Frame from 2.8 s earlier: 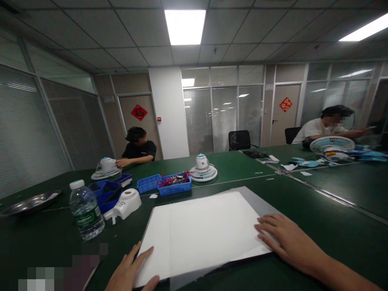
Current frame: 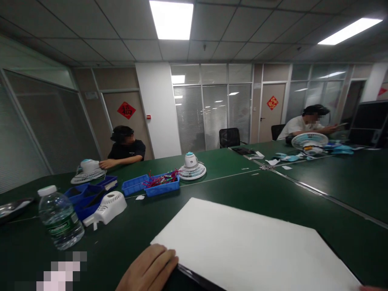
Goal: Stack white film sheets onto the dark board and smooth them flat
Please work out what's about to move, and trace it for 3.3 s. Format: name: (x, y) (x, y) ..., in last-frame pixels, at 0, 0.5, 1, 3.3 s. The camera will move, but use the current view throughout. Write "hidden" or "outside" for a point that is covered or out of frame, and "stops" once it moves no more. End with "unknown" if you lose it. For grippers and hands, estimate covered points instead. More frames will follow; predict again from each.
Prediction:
dark flat board: hidden (278, 257) (258, 267) (192, 240)
stack of white film sheets: hidden (327, 235) hidden (336, 214)

